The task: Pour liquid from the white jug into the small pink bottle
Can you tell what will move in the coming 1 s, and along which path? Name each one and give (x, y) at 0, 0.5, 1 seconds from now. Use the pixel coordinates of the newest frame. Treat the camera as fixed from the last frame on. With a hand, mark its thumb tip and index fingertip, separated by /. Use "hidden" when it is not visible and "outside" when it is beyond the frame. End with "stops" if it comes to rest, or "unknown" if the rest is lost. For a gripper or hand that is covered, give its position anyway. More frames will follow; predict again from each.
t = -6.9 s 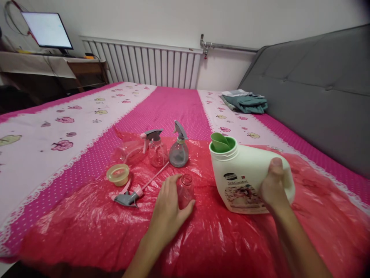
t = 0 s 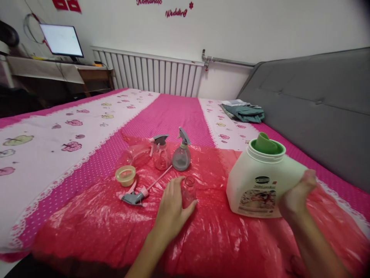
white jug with green spout: (263, 182) (274, 172) (259, 184)
right hand: (314, 168)/(279, 166) (331, 155)/(284, 153) (272, 164)/(258, 171)

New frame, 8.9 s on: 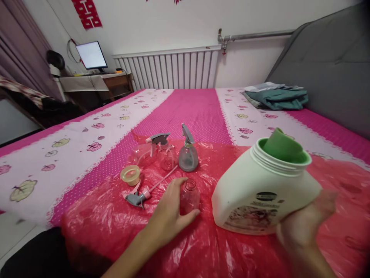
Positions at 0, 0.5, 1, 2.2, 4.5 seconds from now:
white jug with green spout: hidden (270, 192) (269, 189) hidden (281, 192)
left hand: (195, 208)/(189, 180) (190, 216)/(188, 181) stops

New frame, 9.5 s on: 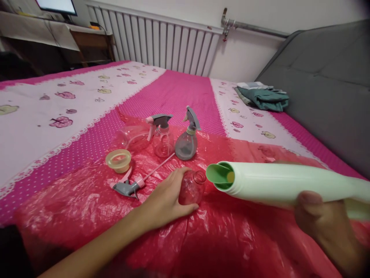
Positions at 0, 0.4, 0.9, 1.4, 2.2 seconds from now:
white jug with green spout: hidden (291, 182) (293, 178) (293, 177) (297, 176)

